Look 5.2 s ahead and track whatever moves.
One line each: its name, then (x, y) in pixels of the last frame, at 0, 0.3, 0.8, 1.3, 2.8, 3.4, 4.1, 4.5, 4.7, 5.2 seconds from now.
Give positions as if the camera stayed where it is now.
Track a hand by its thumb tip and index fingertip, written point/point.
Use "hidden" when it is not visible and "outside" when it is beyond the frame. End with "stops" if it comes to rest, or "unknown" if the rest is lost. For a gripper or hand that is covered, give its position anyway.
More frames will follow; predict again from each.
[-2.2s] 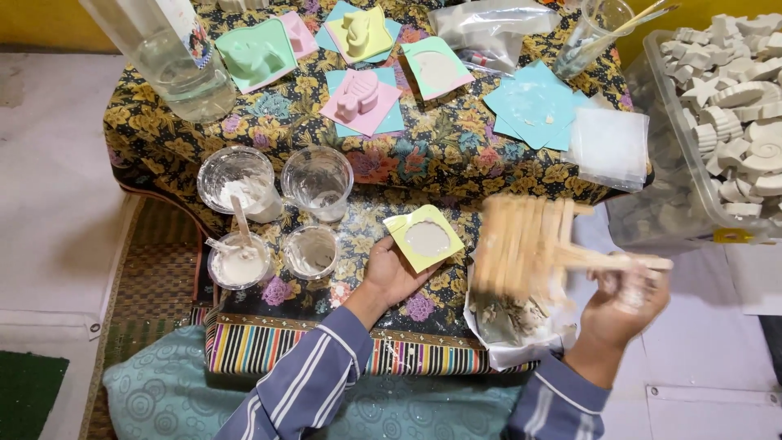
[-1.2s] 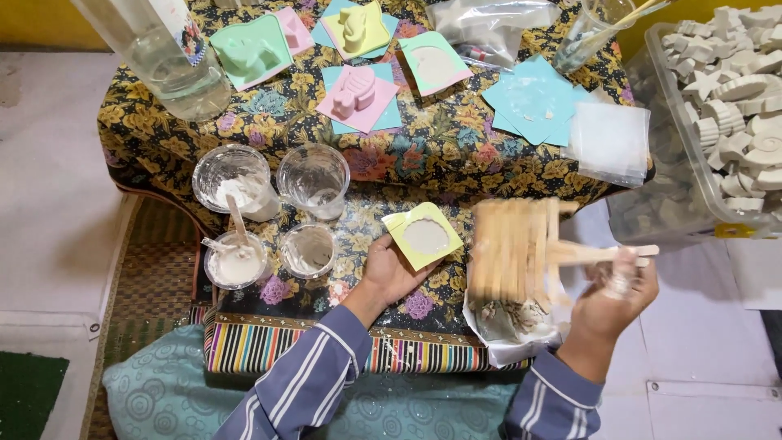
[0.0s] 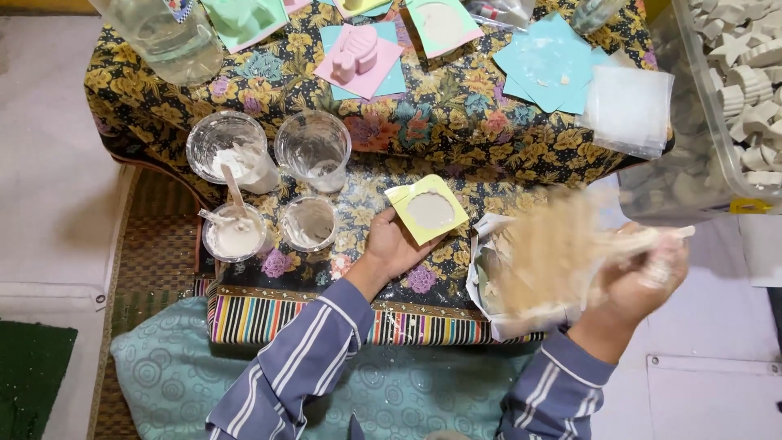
wooden popsicle-stick hand fan: (550, 259) (527, 227) (520, 230) (519, 235) (532, 247) (531, 231) (536, 216) (590, 307) (553, 286) (541, 276)
right hand: (664, 237)/(653, 247) (644, 228)/(635, 229) (636, 227)/(626, 237) (643, 231)/(630, 236) (652, 231)/(637, 241) (660, 234)/(646, 247) (643, 232)/(625, 242) (669, 242)/(654, 259) (670, 245)/(652, 252) (664, 240)/(645, 247)

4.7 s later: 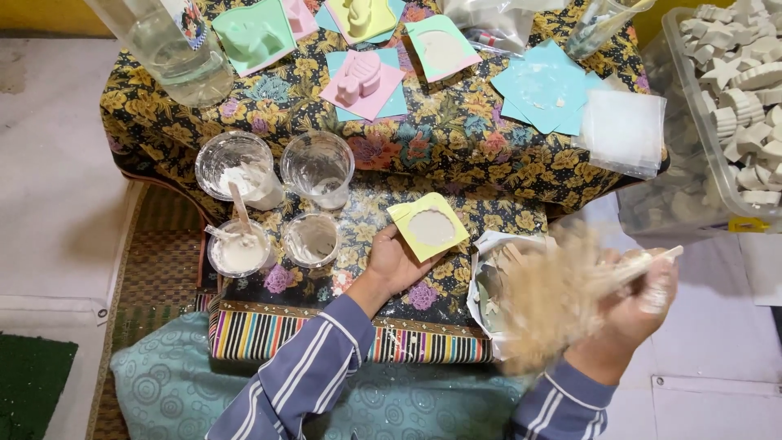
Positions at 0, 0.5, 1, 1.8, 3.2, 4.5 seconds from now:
wooden popsicle-stick hand fan: (552, 299) (540, 289) (545, 294) (573, 303) (539, 262) (619, 318)
right hand: (667, 260)/(650, 266) (661, 255)/(642, 262) (652, 253)/(629, 271) (657, 255)/(644, 275) (658, 251)/(646, 275) (686, 257)/(669, 261)

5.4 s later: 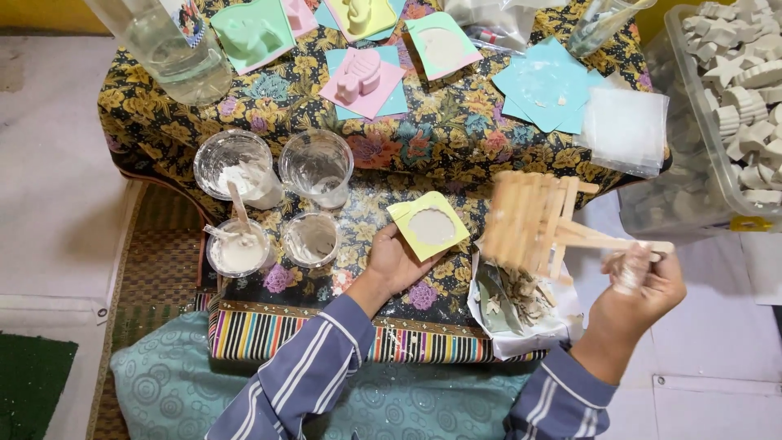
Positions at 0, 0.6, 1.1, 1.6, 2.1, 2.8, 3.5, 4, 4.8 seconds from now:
wooden popsicle-stick hand fan: (533, 225) (612, 318) (589, 305) (619, 315) (636, 305) (545, 288) (521, 246) (525, 255) (518, 246)
right hand: (642, 241)/(631, 257) (655, 257)/(652, 284) (637, 254)/(628, 284) (665, 258)/(663, 257) (679, 256)/(664, 266) (656, 261)/(656, 272) (645, 255)/(641, 273) (642, 249)/(643, 259) (640, 239)/(630, 260)

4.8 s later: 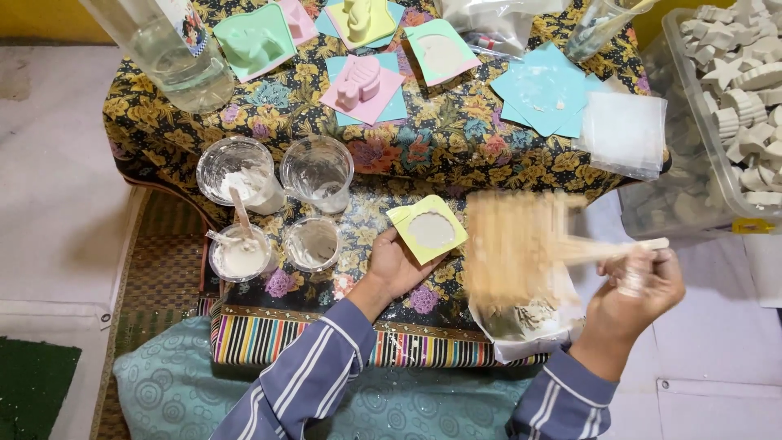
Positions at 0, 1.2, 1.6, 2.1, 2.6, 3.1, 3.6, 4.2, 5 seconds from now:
wooden popsicle-stick hand fan: (520, 249) (519, 271) (567, 313) (600, 326) (633, 339) (585, 330) (580, 308) (529, 228) (528, 249)
right hand: (643, 241)/(634, 262) (642, 250)/(640, 260) (659, 263)/(650, 264) (675, 261)/(667, 262) (666, 281)/(661, 277) (654, 254)/(655, 251) (654, 253)/(647, 257) (638, 247)/(637, 264) (655, 249)/(656, 252)

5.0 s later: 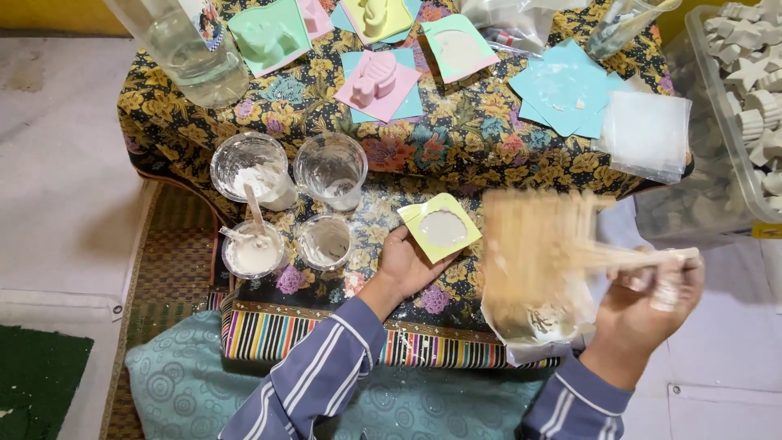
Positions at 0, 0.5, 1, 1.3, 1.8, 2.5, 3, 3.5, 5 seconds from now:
wooden popsicle-stick hand fan: (540, 251) (545, 230) (577, 261) (544, 246) (540, 241) (525, 250) (530, 267) (606, 327) (639, 313)
right hand: (674, 254)/(675, 257) (660, 237)/(638, 241) (691, 243)/(665, 236) (684, 245)/(660, 242) (663, 248)/(643, 244) (657, 247)/(631, 252) (668, 254)/(635, 257) (678, 249)/(652, 269) (696, 256)/(661, 275)

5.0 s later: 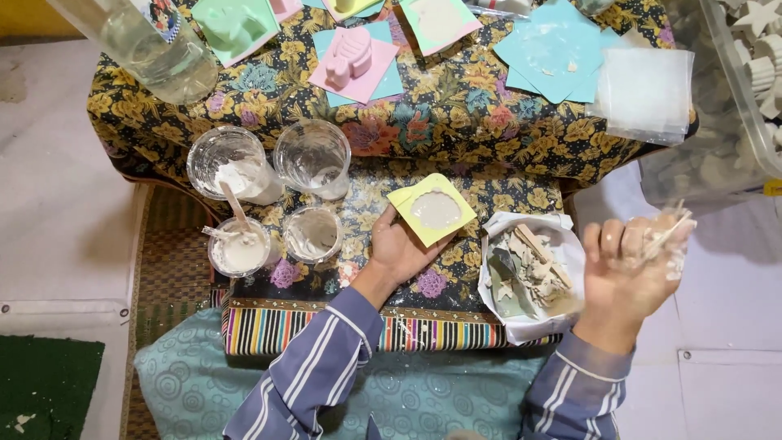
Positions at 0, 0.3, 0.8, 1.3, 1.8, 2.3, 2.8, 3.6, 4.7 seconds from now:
wooden popsicle-stick hand fan: (635, 287) (643, 291) (657, 324) (531, 264) (519, 239) (533, 226) (530, 217) (521, 229) (548, 271)
right hand: (695, 224)/(658, 247) (682, 220)/(647, 251) (680, 230)/(649, 261) (661, 233)/(638, 257) (661, 226)/(623, 235) (659, 225)/(631, 234) (657, 227)/(624, 243) (655, 225)/(622, 242) (676, 234)/(640, 248)

